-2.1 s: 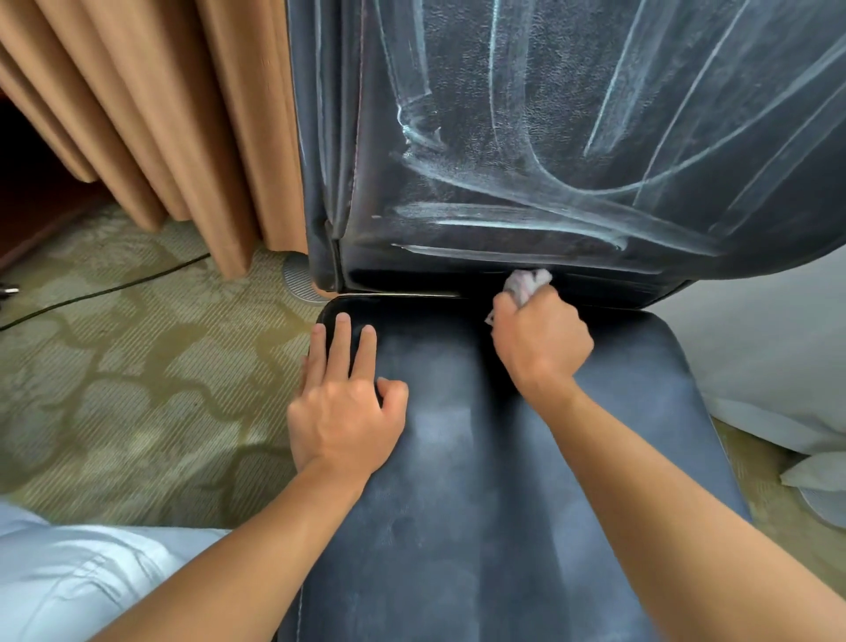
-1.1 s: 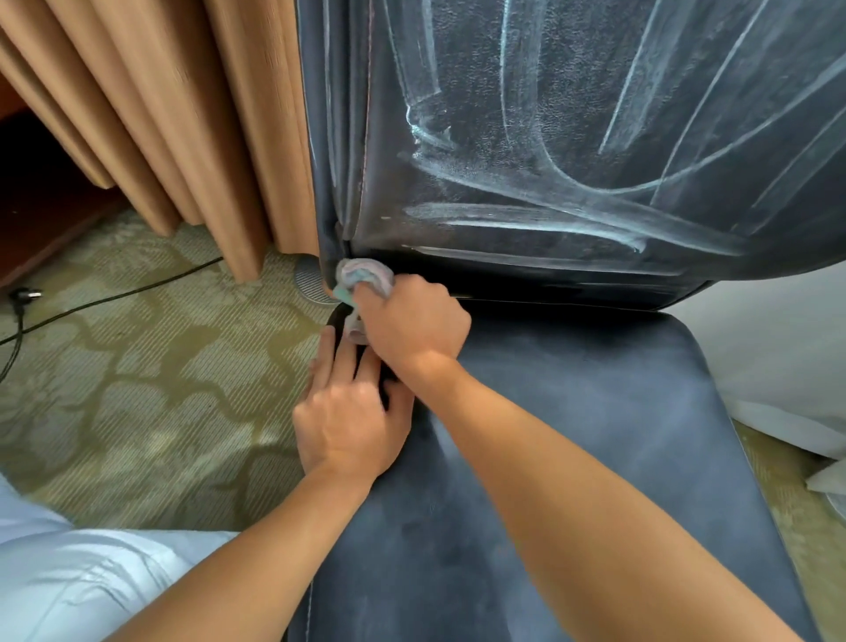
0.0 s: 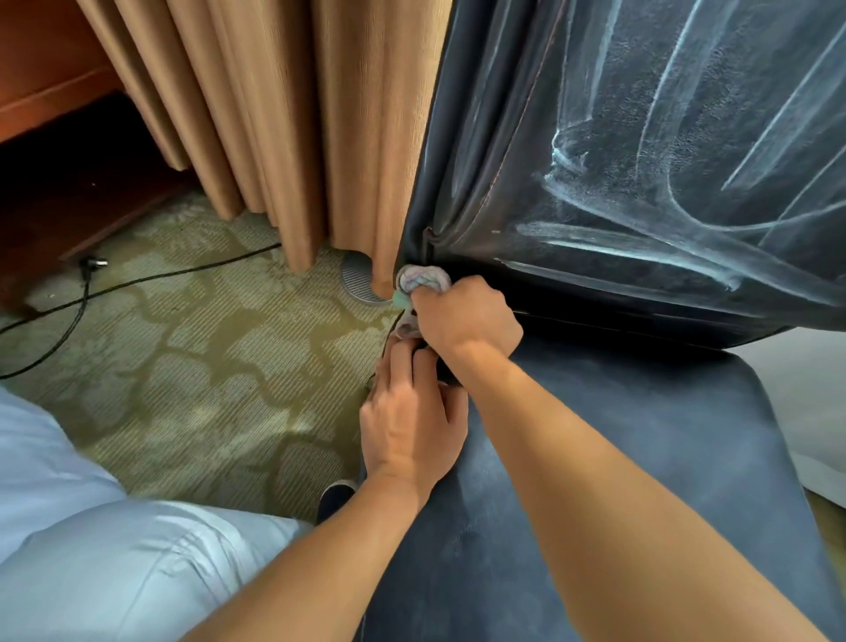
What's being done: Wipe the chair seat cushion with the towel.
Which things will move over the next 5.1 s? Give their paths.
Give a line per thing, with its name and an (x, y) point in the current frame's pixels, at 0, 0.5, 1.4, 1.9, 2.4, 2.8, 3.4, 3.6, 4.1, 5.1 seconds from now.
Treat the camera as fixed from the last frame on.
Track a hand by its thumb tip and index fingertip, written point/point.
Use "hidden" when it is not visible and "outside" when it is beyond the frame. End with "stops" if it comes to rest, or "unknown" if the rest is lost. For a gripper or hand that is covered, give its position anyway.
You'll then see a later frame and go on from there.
small grey and green towel: (419, 285) (514, 319) (677, 340) (748, 349) (644, 315) (744, 343) (735, 372) (596, 314) (575, 363) (439, 286)
left hand: (450, 381)/(430, 376) (438, 388)/(433, 375) (579, 410)/(559, 359) (620, 416)/(604, 350) (615, 417)/(592, 355) (617, 418)/(600, 352) (529, 442)/(529, 358) (517, 455)/(502, 366) (491, 462)/(470, 357) (490, 446)/(463, 370)
right hand: (427, 282)/(445, 307) (513, 311)/(528, 347) (685, 350)/(698, 352) (742, 351)/(758, 371) (644, 313)/(632, 332) (784, 332)/(764, 345) (751, 359)/(735, 361) (615, 301)/(604, 315) (593, 351)/(575, 366) (471, 264)/(461, 293)

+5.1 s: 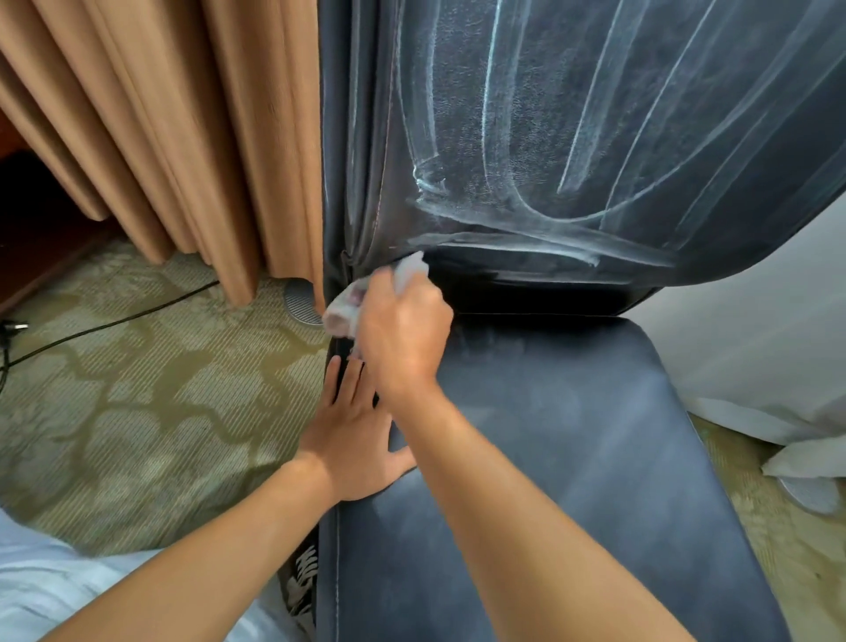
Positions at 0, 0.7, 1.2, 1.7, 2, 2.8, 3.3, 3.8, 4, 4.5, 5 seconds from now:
small grey and green towel: (362, 295) (314, 301) (356, 315) (376, 317) (384, 300) (472, 290) (543, 296) (578, 301) (492, 287) (646, 289) (658, 286)
left hand: (423, 424)/(401, 368) (413, 422)/(403, 351) (432, 433)/(404, 354) (431, 431)/(404, 350) (432, 430)/(403, 351) (481, 393)/(459, 335) (483, 395)/(459, 333) (483, 395)/(459, 333) (482, 397)/(458, 342) (516, 390)/(501, 332) (514, 390)/(500, 332)
right hand: (386, 273)/(382, 299) (329, 287)/(327, 316) (365, 298)/(364, 321) (384, 299)/(399, 311) (398, 283)/(400, 312) (488, 279)/(485, 304) (561, 285)/(552, 297) (604, 299)/(590, 305) (507, 271)/(500, 296) (670, 282)/(653, 302) (687, 274)/(671, 300)

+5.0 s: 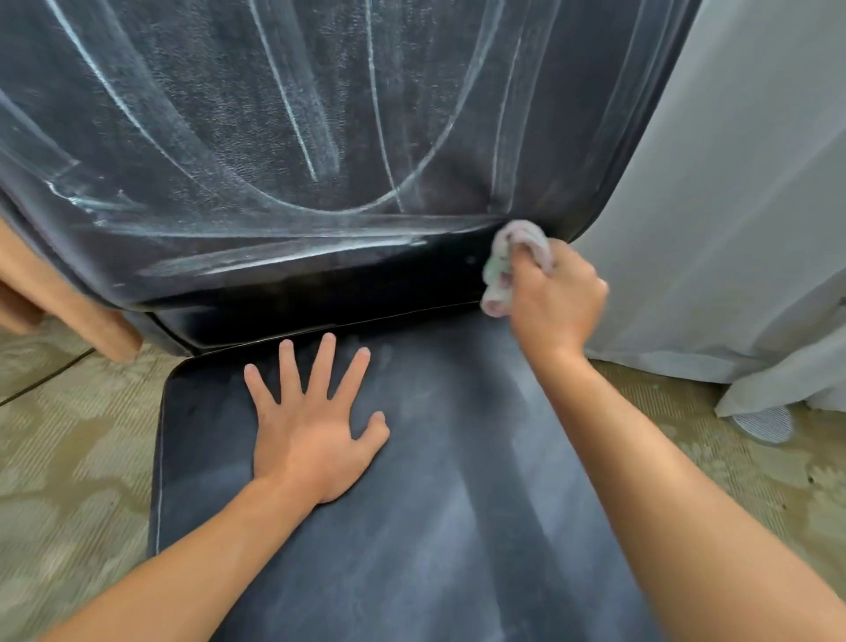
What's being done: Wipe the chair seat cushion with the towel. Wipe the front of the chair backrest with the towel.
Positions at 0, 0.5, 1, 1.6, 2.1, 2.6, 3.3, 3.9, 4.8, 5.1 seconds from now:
small grey and green towel: (508, 259) (285, 273) (176, 275) (169, 291) outside hidden outside outside (78, 256) outside
left hand: (378, 407)/(358, 344) (317, 419)/(326, 365) (198, 395)/(189, 319) outside (95, 313)/outside (150, 308)/outside (135, 294)/outside (137, 298)/(10, 197) outside (63, 273)/outside
right hand: (532, 241)/(526, 272) (300, 260)/(316, 291) (153, 273)/(180, 292) (165, 290)/(178, 283) (13, 219)/outside unknown

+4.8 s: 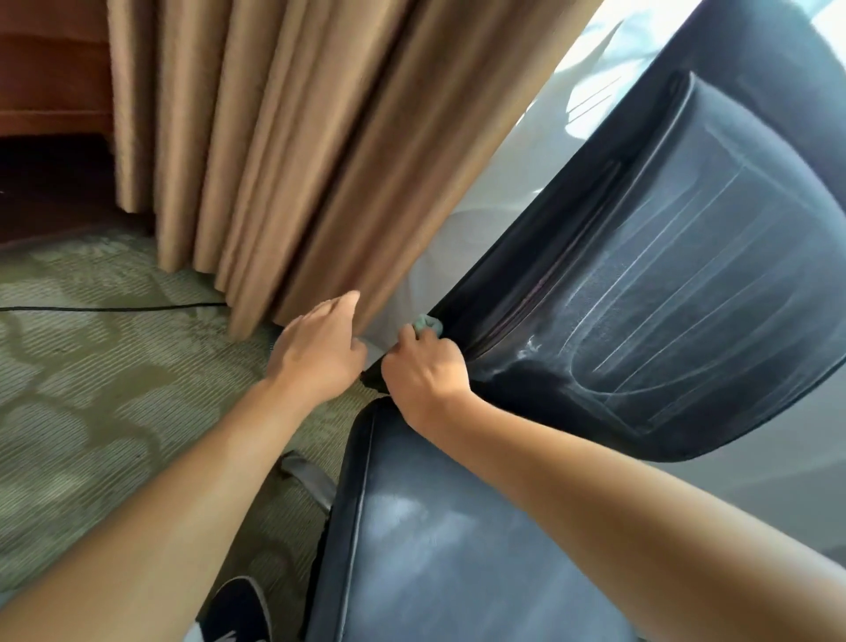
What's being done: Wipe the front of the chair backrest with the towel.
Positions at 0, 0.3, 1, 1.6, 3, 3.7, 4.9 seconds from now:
small grey and green towel: (424, 327) (565, 171) (564, 438) (479, 379) (625, 197) (678, 134) (607, 396)
left hand: (353, 333)/(351, 283) (470, 359)/(459, 285) (534, 236)/(515, 261) (565, 269)/(518, 253) (566, 312)/(544, 204) (561, 322)/(550, 208) (561, 323)/(546, 204)
right hand: (409, 372)/(398, 342) (612, 164)/(599, 144) (567, 423)/(571, 410) (470, 371)/(489, 379) (618, 225)/(636, 200) (678, 159)/(683, 137) (602, 396)/(592, 397)

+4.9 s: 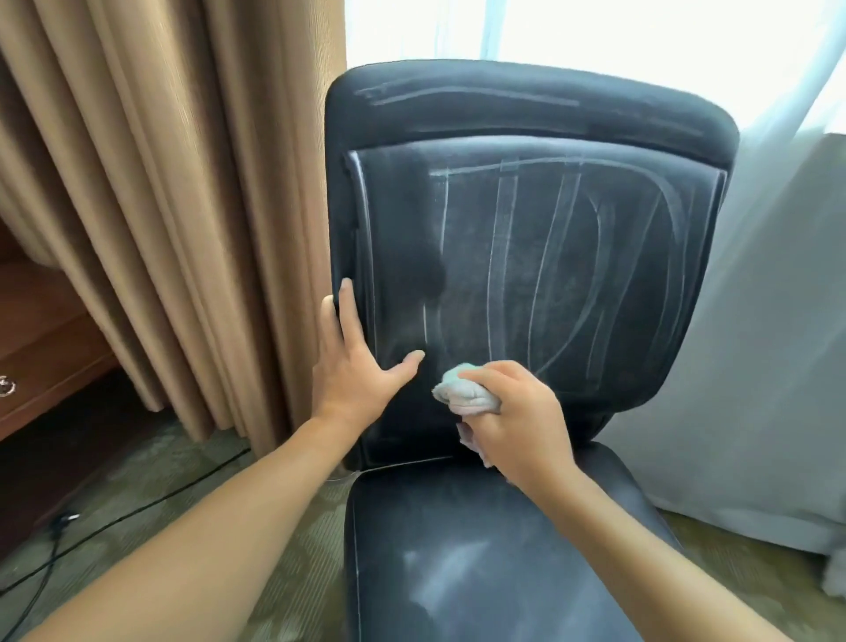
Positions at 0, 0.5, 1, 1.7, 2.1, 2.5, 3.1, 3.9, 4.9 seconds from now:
small grey and green towel: (467, 396) (557, 552) (563, 569) (520, 412) (460, 397) (433, 368) (432, 339) (433, 371) (428, 184)
left hand: (421, 351)/(344, 278) (418, 348)/(341, 284) (422, 348)/(345, 285) (427, 354)/(351, 302) (421, 387)/(356, 314) (417, 394)/(410, 309) (408, 395)/(407, 314) (403, 390)/(401, 302) (400, 381)/(399, 294)
right hand: (465, 398)/(450, 404) (537, 569)/(551, 551) (555, 542)/(538, 534) (519, 390)/(535, 398) (471, 394)/(476, 398) (437, 371)/(440, 354) (445, 358)/(434, 332) (446, 373)/(438, 368) (454, 206)/(440, 183)

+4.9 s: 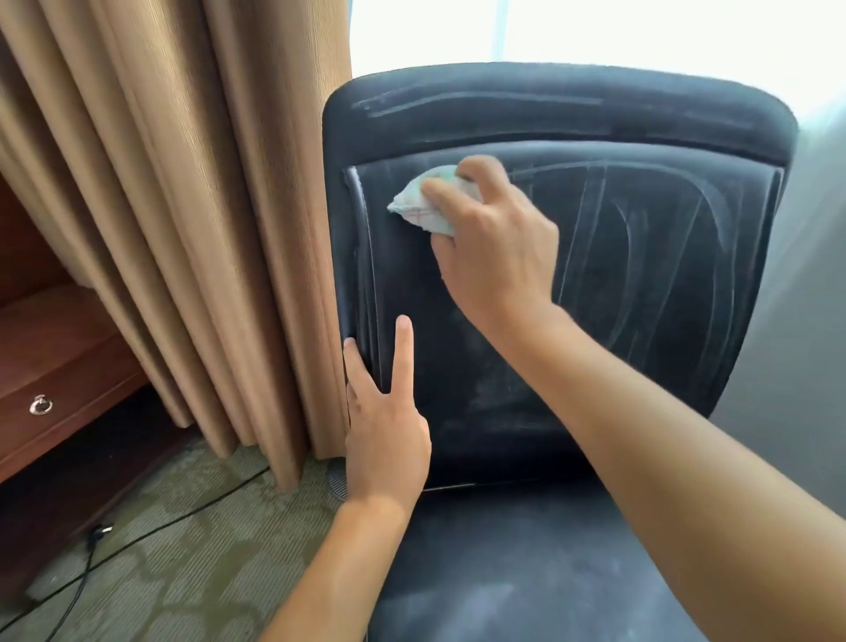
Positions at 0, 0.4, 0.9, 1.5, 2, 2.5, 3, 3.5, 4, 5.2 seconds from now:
small grey and green towel: (427, 200) (444, 294) (440, 308) (470, 269) (475, 218) (504, 376) (498, 409) (478, 404) (505, 443) (467, 443)
left hand: (405, 411)/(399, 320) (405, 409)/(391, 317) (406, 404)/(392, 317) (405, 406)/(396, 314) (407, 407)/(395, 317) (439, 397)/(434, 319) (469, 394)/(438, 318) (445, 387)/(437, 319) (461, 396)/(442, 318) (436, 405)/(449, 322)
right hand: (456, 222)/(440, 197) (468, 305)/(453, 293) (452, 325)/(443, 310) (478, 300)/(479, 277) (488, 242)/(478, 211) (525, 389)/(512, 375) (502, 437)/(494, 399) (493, 436)/(480, 405) (513, 425)/(524, 420) (480, 432)/(484, 438)

